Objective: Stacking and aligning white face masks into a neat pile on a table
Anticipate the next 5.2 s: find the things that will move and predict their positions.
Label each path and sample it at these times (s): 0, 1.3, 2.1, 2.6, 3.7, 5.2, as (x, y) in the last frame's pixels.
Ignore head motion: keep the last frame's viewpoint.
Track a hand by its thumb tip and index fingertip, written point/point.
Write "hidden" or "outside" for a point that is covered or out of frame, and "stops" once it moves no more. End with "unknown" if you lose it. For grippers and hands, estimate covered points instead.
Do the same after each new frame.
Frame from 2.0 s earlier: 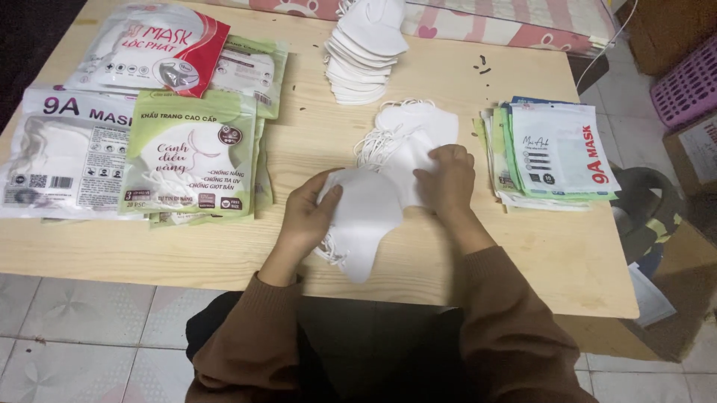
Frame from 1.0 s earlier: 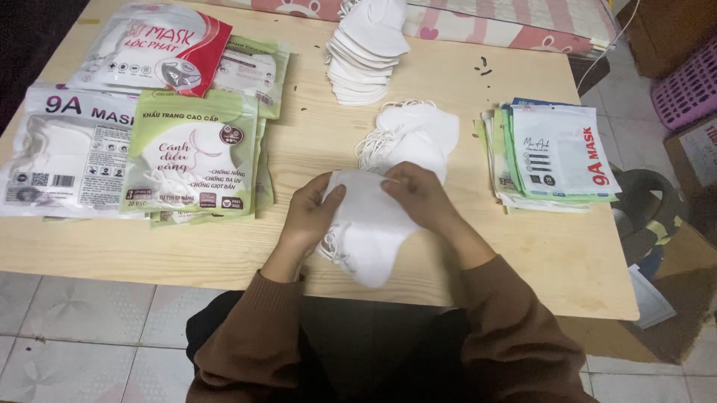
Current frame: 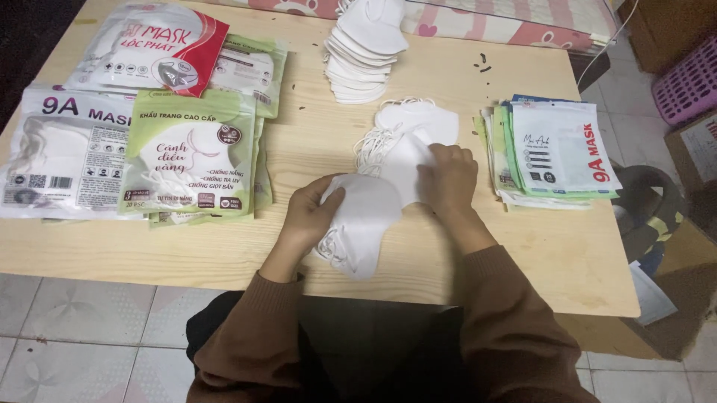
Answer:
bunch of white face masks: (360, 221) (360, 220) (363, 224) (363, 224) (359, 219) (392, 236)
white face mask: hidden (407, 164) (411, 168) (408, 172) (362, 217) hidden
left hand: (344, 190)/(348, 174) (344, 189)/(346, 176) (349, 194)/(352, 179) (349, 192)/(352, 178) (356, 199)/(351, 184) (342, 205)/(365, 196)
right hand: (424, 168)/(432, 151) (425, 164)/(430, 151) (425, 169)/(433, 159) (431, 164)/(431, 151) (392, 187)/(382, 175) (399, 238)/(396, 212)

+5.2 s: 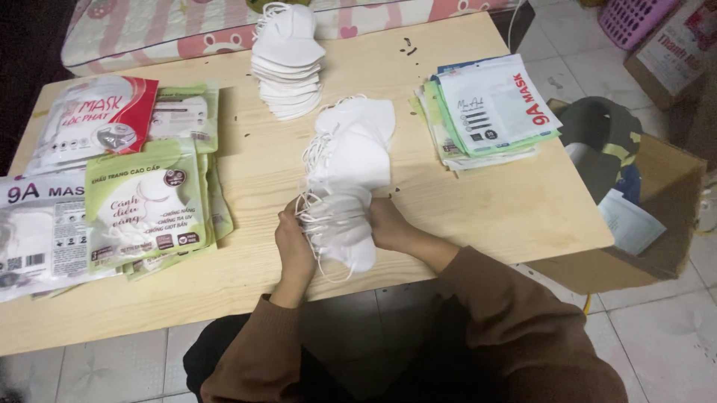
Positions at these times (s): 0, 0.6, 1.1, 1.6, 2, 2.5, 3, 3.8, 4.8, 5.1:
bunch of white face masks: (339, 226) (338, 220) (313, 225) (328, 220) (327, 211) (326, 236) (309, 238) stops
left hand: (279, 210)/(306, 196) (272, 192)/(317, 203) (303, 218)/(300, 202) (314, 246)/(307, 205) (326, 231)/(294, 191) (302, 203)/(311, 207) (293, 193)/(329, 203) (292, 198)/(332, 201) (291, 195)/(325, 194) (292, 197)/(326, 195)
right hand: (346, 225)/(340, 203) (353, 208)/(337, 188) (336, 237)/(333, 155) (341, 222)/(333, 207) (350, 217)/(348, 200) (311, 233)/(313, 212) (324, 225)/(311, 210) (325, 233)/(320, 219) (328, 222)/(315, 213) (318, 239)/(314, 219)

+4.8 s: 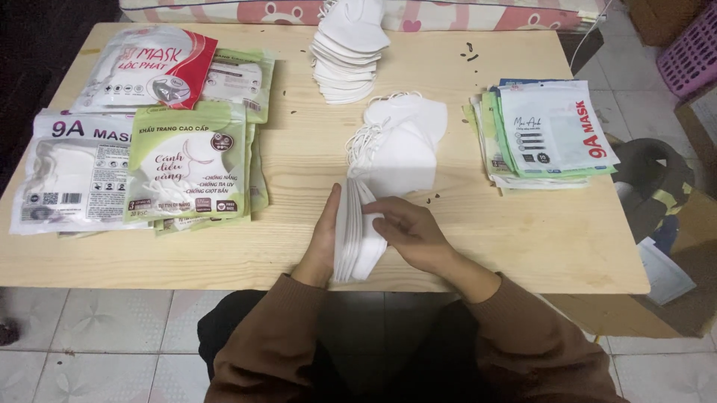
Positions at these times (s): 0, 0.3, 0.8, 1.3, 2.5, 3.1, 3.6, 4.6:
left hand: (341, 184)/(371, 188) (340, 185)/(370, 190) (340, 186)/(371, 191) (340, 187)/(371, 195) (343, 187)/(371, 194) (344, 185)/(373, 190) (342, 186)/(370, 191) (342, 183)/(357, 203)
right hand: (377, 219)/(364, 207) (365, 234)/(362, 212) (363, 231)/(360, 208) (371, 223)/(363, 203) (376, 222)/(367, 205) (375, 221)/(362, 207) (367, 229)/(364, 208) (392, 201)/(385, 177)

